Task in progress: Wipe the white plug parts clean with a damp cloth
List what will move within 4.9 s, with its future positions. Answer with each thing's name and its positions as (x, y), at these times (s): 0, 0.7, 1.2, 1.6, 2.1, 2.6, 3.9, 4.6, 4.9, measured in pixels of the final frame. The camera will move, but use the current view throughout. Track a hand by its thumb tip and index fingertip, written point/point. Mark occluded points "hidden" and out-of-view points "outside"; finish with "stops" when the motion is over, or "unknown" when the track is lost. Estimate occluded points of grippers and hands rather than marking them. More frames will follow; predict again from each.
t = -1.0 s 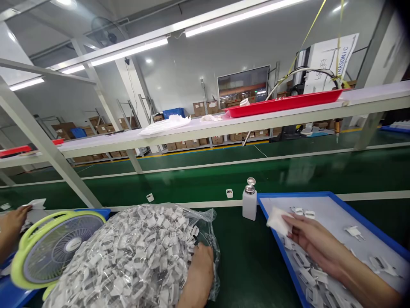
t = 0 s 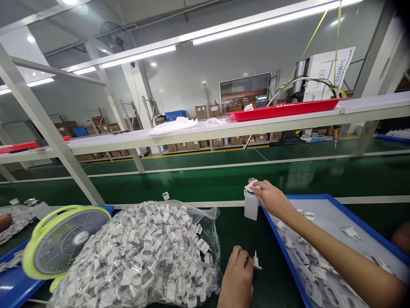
white wiping cloth: (252, 187) (252, 187) (251, 186) (252, 188) (251, 187) (272, 223) (252, 187) stops
white two-pin plug part: (256, 261) (252, 264) (260, 268) (273, 303) (271, 289) (268, 292) (263, 298) stops
left hand: (239, 273)/(254, 267) (241, 271)/(251, 270) (247, 266)/(259, 273) (259, 296)/outside (266, 287)/(260, 264) (265, 299)/(269, 281) outside/(262, 286) (259, 307)/(262, 286) (258, 307)/(262, 287)
right hand: (252, 196)/(250, 191) (253, 196)/(251, 191) (253, 196)/(251, 190) (254, 196)/(251, 190) (253, 194)/(251, 190) (285, 224)/(281, 228) (256, 197)/(253, 190) stops

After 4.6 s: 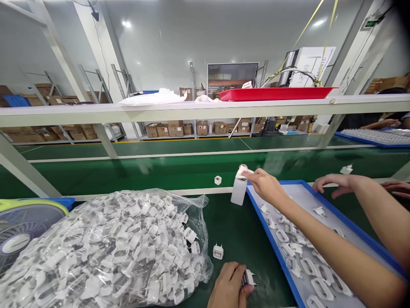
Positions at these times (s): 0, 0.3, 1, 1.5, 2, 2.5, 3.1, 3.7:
white wiping cloth: (242, 173) (243, 173) (243, 173) (242, 174) (242, 175) (257, 215) (249, 263) (271, 286)
left hand: (244, 288)/(247, 268) (243, 288)/(247, 269) (245, 288)/(247, 269) (245, 288)/(248, 268) (245, 290)/(248, 268) (243, 284)/(246, 264) (240, 279)/(249, 273) (244, 278)/(246, 269)
right hand: (247, 183)/(246, 177) (246, 185)/(245, 178) (247, 185)/(246, 178) (246, 185)/(245, 178) (244, 183)/(244, 178) (269, 216)/(263, 221) (260, 278)/(242, 267) (279, 289)/(266, 296)

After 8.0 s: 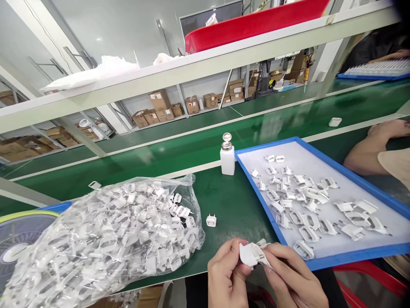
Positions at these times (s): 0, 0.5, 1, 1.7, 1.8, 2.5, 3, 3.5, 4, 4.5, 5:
white wiping cloth: (263, 252) (261, 256) (266, 253) (271, 249) (271, 249) (266, 236) (291, 220) (312, 207) (224, 141) (228, 142) (227, 144)
white two-pin plug part: (250, 254) (244, 255) (248, 257) (234, 241) (237, 244) (251, 242) (303, 197) hidden hidden hidden hidden
white two-pin plug part: (211, 221) (211, 221) (211, 221) (211, 221) (211, 221) (211, 221) (211, 221) (217, 224) (223, 227) (231, 231) (232, 232)
left hand: (249, 257)/(256, 254) (247, 263)/(247, 243) (253, 268)/(253, 247) (237, 245)/(239, 239) (239, 246)/(238, 237) (238, 249)/(246, 234) (317, 215)/(306, 193) (221, 218)/(222, 206) (227, 236)/(240, 234) (232, 235)/(231, 219) (234, 237)/(236, 226)
right hand: (269, 267)/(256, 253) (270, 273)/(257, 261) unknown

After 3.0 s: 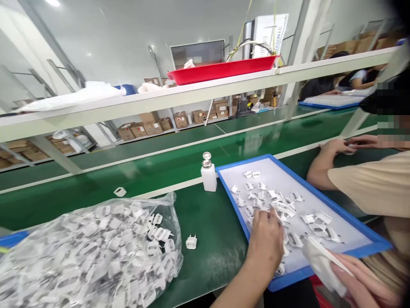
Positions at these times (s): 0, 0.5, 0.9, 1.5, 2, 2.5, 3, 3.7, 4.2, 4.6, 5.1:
white wiping cloth: (261, 237) (279, 222) (205, 161) stops
white two-pin plug part: (191, 243) (197, 246) (202, 249) (210, 253) (211, 254) (210, 255) (209, 257) (212, 259) (211, 260) (213, 253) (213, 252)
left hand: (286, 230)/(277, 209) (202, 239)/(203, 226) (208, 259)/(220, 255) (212, 258)/(212, 239) (215, 260)/(217, 247) (214, 261)/(216, 248) (214, 262)/(216, 250) (218, 257)/(216, 244) (215, 261)/(215, 247) (216, 258)/(216, 243) unknown

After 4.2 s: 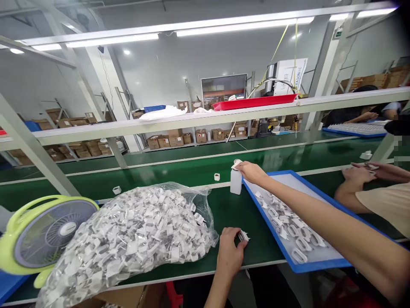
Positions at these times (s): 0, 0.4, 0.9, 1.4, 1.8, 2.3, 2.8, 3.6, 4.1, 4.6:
white wiping cloth: (237, 164) (236, 165) (238, 164) (238, 165) (238, 166) (238, 165) (254, 203) (259, 220) (266, 219) hidden
white two-pin plug part: (243, 236) (243, 239) (244, 240) (245, 240) (245, 241) (244, 240) (244, 241) (253, 232) (245, 232) hidden
right hand: (236, 174)/(235, 169) (238, 174)/(235, 169) (240, 173)/(236, 168) (240, 169)/(238, 166) (239, 172)/(236, 169) (238, 172)/(236, 169) (259, 195)/(261, 202) (261, 221)/(254, 222) (268, 212)/(263, 217) (247, 172)/(244, 168)

